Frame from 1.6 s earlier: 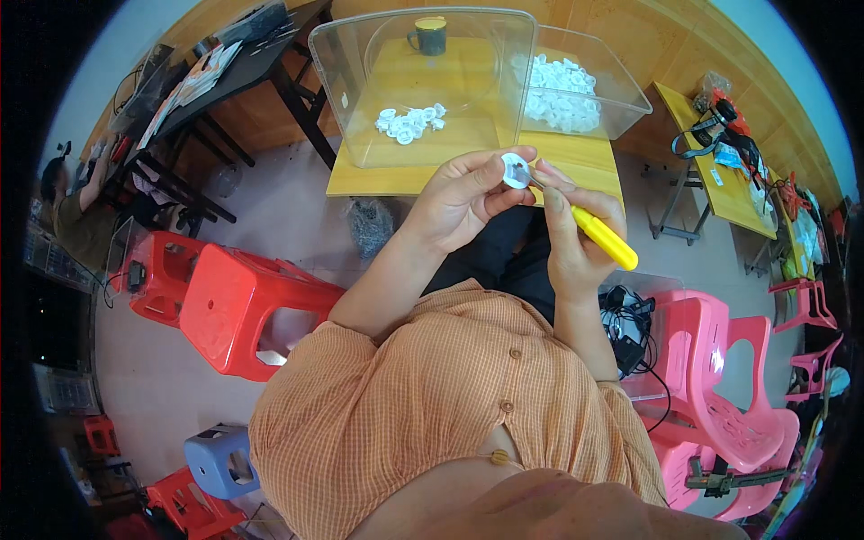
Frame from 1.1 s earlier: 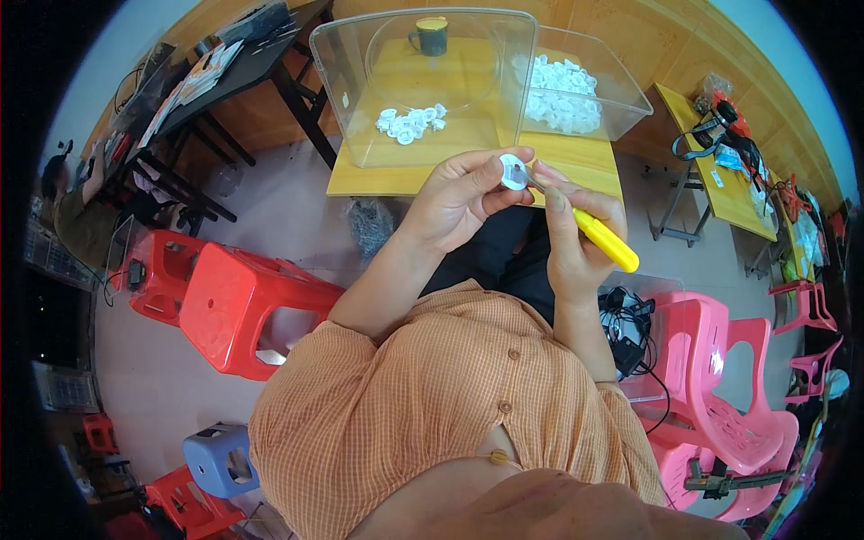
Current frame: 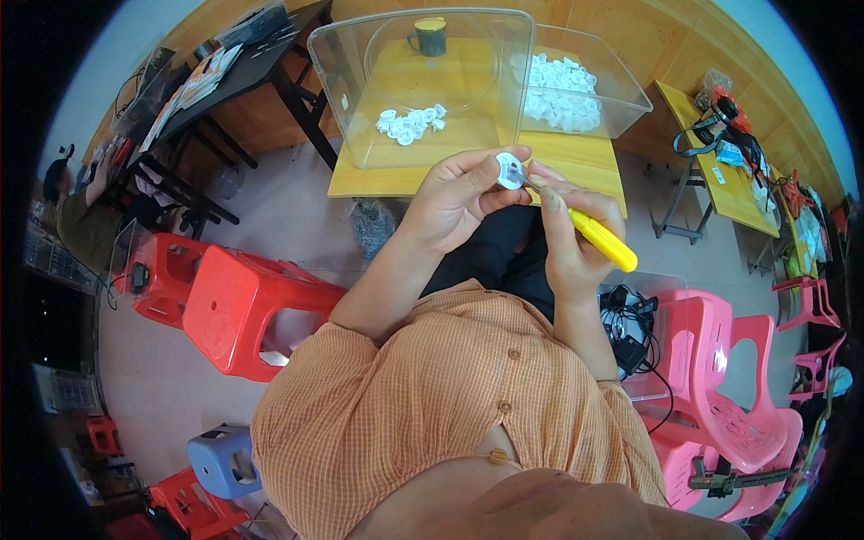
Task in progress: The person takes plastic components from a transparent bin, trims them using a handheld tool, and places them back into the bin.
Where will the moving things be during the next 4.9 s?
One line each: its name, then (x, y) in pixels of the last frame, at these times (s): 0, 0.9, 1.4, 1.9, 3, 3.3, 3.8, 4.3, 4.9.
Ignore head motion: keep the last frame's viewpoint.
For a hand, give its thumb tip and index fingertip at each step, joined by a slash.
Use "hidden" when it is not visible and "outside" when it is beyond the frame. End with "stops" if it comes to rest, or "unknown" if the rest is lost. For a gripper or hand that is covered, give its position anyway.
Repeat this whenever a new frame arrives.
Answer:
yellow-handled trimming knife: (589, 228) (591, 227) (587, 234) (584, 235) (584, 240) (587, 238) (574, 240) (577, 241) (569, 246)
right hand: (544, 199)/(559, 197) (546, 201)/(561, 196) (537, 209)/(551, 202) (536, 205)/(551, 200) (534, 214)/(546, 208) (540, 211)/(553, 207) (526, 209)/(540, 206) (527, 219)/(542, 211) (519, 219)/(536, 213)

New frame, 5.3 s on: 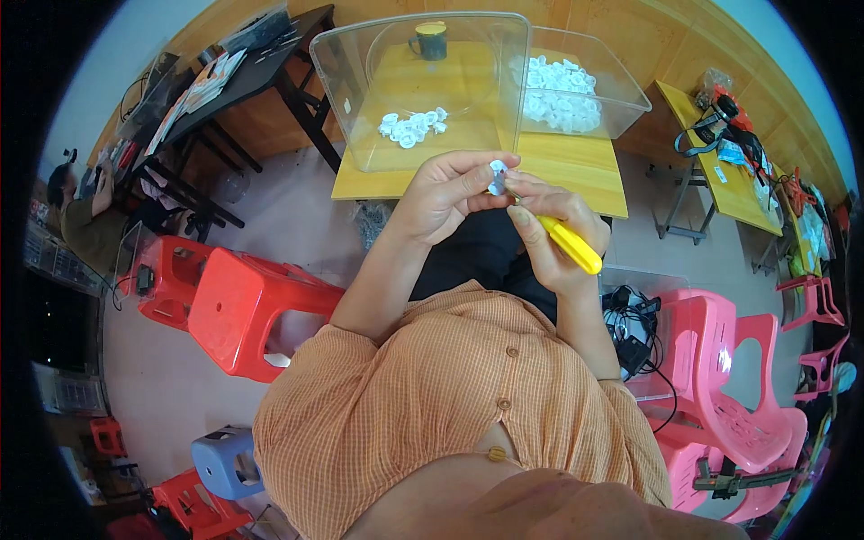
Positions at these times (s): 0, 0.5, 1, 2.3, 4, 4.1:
yellow-handled trimming knife: (562, 235) (718, 246) hidden (687, 214) (583, 225) (578, 228)
round white plastic component: (497, 177) (587, 184) hidden hidden hidden hidden
round white plastic component: hidden hidden hidden (454, 146) (507, 154) (509, 156)
left hand: (482, 166)/(507, 158) (591, 187)/(593, 165) (515, 176)/(518, 154) (458, 151)/(457, 136) (479, 149)/(512, 130) (479, 150)/(513, 131)
right hand: (515, 211)/(529, 207) (704, 208)/(708, 208) unknown

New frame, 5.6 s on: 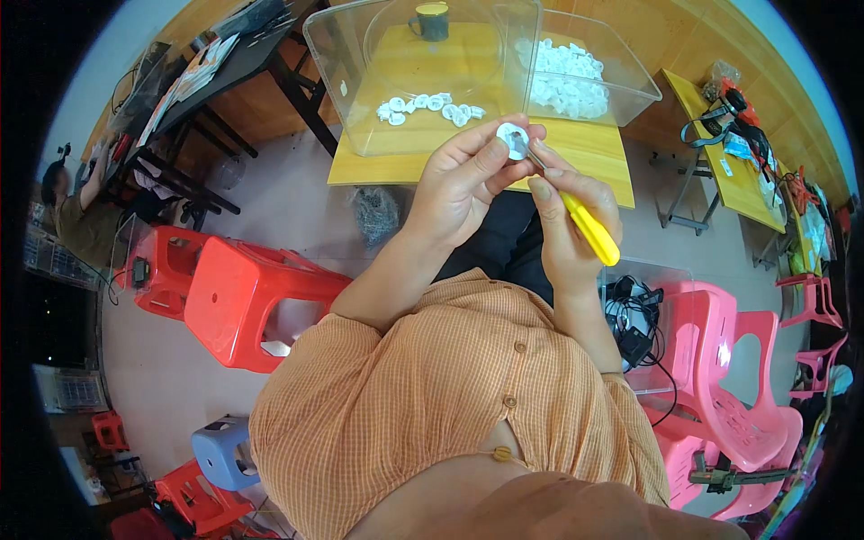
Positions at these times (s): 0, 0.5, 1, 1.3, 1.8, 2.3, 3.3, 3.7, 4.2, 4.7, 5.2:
yellow-handled trimming knife: (581, 217) (572, 222) (553, 234) (544, 236) (550, 239) (603, 211) (601, 202) (590, 207) (601, 200) (606, 214) (586, 225)
left hand: (495, 140)/(518, 118) (493, 143)/(516, 116) (491, 140)/(515, 115) (485, 139)/(512, 116) (478, 135)/(509, 122) (482, 135)/(518, 126) (492, 143)/(517, 128) (496, 145)/(518, 129) (487, 140)/(515, 128) (490, 149)/(520, 127) (494, 154)/(517, 124)
right hand: (531, 186)/(547, 176) (520, 191)/(538, 180) (509, 194)/(525, 189) (505, 195)/(516, 191) (510, 200)/(517, 196) (556, 184)/(575, 176) (556, 173)/(568, 170) (543, 179)/(556, 174) (555, 175)/(569, 171) (558, 186)/(572, 181) (536, 193)/(559, 187)

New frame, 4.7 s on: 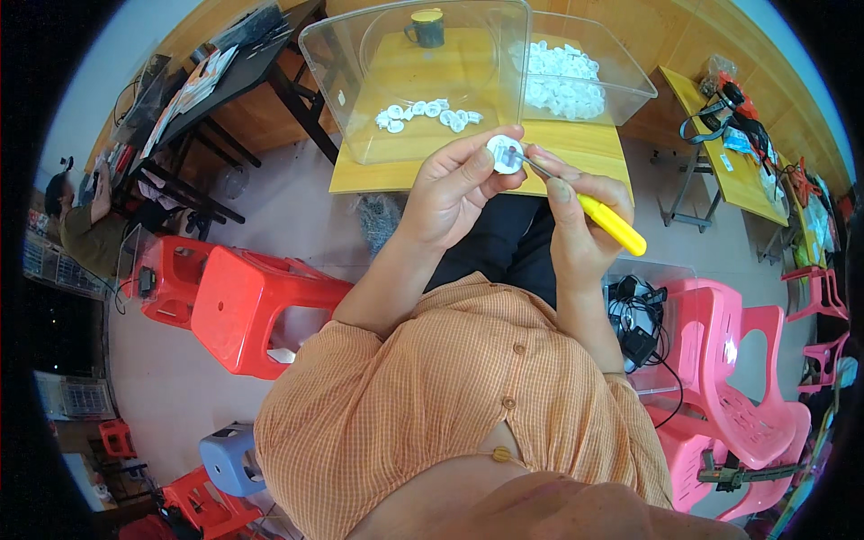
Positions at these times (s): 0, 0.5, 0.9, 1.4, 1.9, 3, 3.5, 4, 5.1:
yellow-handled trimming knife: (598, 213) (579, 225) (560, 236) (573, 236) (589, 238) (562, 230) (556, 231) (586, 234) (578, 220)
left hand: (482, 154)/(511, 131) (486, 159)/(508, 128) (496, 160)/(508, 126) (502, 167)/(510, 129) (495, 172)/(507, 131) (493, 169)/(503, 133) (494, 164)/(501, 130) (483, 166)/(501, 128) (475, 151)/(500, 124)
right hand: (550, 187)/(564, 181) (528, 195)/(550, 188) (512, 206)/(534, 200) (524, 209)/(544, 201) (535, 212)/(557, 204) (514, 202)/(532, 197) (510, 200)/(530, 195) (541, 208)/(557, 197) (528, 194)/(541, 186)

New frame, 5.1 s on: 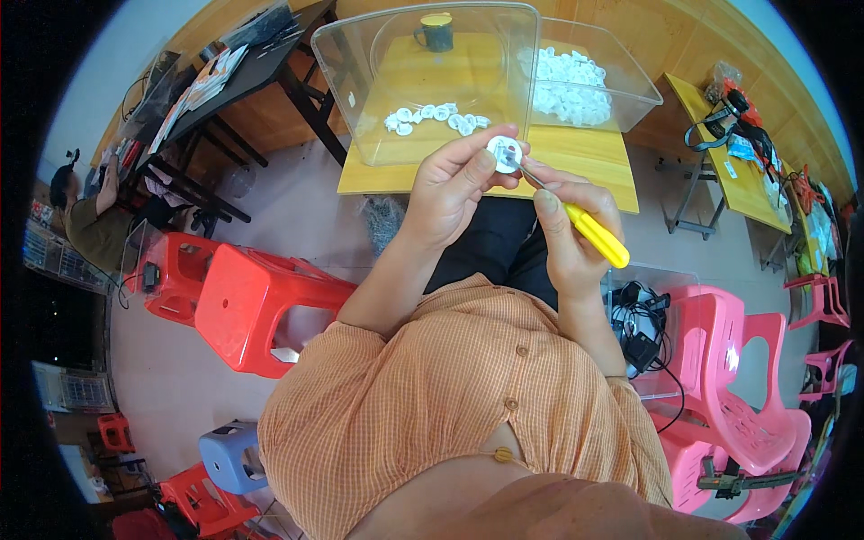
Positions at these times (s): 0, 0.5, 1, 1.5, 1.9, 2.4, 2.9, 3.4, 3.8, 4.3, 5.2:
yellow-handled trimming knife: (585, 224) (577, 223) (582, 220) (578, 222) (606, 212) (624, 209) (589, 222) (587, 226) (591, 225) (597, 221) (652, 215)
round white plastic component: (505, 154) (506, 152) (507, 155) (507, 155) (510, 155) (508, 150) (514, 158) (514, 160) (515, 162) (516, 164) (491, 181)
left hand: (485, 155)/(509, 129) (491, 153)/(509, 128) (491, 154)/(511, 134) (491, 152)/(511, 133) (490, 152)/(513, 134) (489, 151)/(507, 128) (498, 162)/(512, 133) (498, 165)/(512, 137) (499, 167)/(513, 139) (501, 170)/(514, 140) (480, 185)/(489, 160)
right hand: (537, 197)/(549, 190) (530, 196)/(542, 189) (533, 195)/(546, 185) (532, 194)/(544, 187) (564, 185)/(572, 182) (593, 180)/(598, 177) (542, 197)/(554, 188) (541, 200)/(552, 192) (544, 198)/(555, 193) (549, 197)/(560, 192) (616, 187)/(626, 184)

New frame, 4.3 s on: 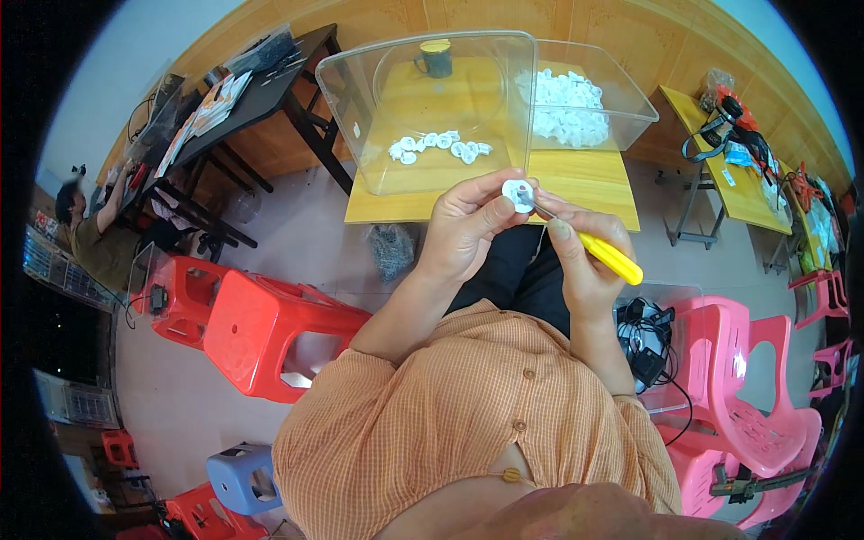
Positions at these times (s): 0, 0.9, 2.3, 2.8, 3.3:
yellow-handled trimming knife: (597, 248) (650, 239) (633, 260) (604, 267) (598, 272)
round white plastic component: (518, 196) (495, 211) (521, 196) (516, 204) (515, 205)
left hand: (504, 202)/(515, 172) (484, 216)/(492, 191) (504, 204)/(521, 164) (500, 210)/(516, 172) (505, 216)/(515, 179)
right hand: (551, 227)/(561, 222) (614, 214)/(624, 211) (594, 238)/(604, 229) (555, 248)/(571, 237) (547, 247)/(559, 240)

